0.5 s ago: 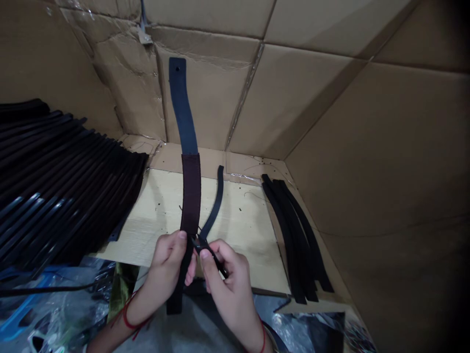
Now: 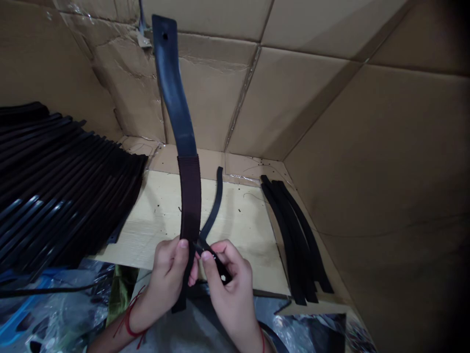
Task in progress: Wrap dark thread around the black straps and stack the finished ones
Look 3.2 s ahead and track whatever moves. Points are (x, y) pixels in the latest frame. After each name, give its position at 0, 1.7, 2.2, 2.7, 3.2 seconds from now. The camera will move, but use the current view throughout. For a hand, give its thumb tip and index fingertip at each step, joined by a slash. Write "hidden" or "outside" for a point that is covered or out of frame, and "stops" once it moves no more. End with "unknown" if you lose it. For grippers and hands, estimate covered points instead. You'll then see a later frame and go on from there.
black strap with dark brown sleeve: (190, 178) hidden (192, 199) (194, 202) (183, 202)
small black thread snips: (215, 262) (206, 267) (206, 272) (212, 269) (202, 269)
right hand: (204, 248)/(207, 262) (193, 255)/(203, 268) (195, 260)/(201, 274) (199, 249)/(204, 261) (190, 257)/(197, 270)

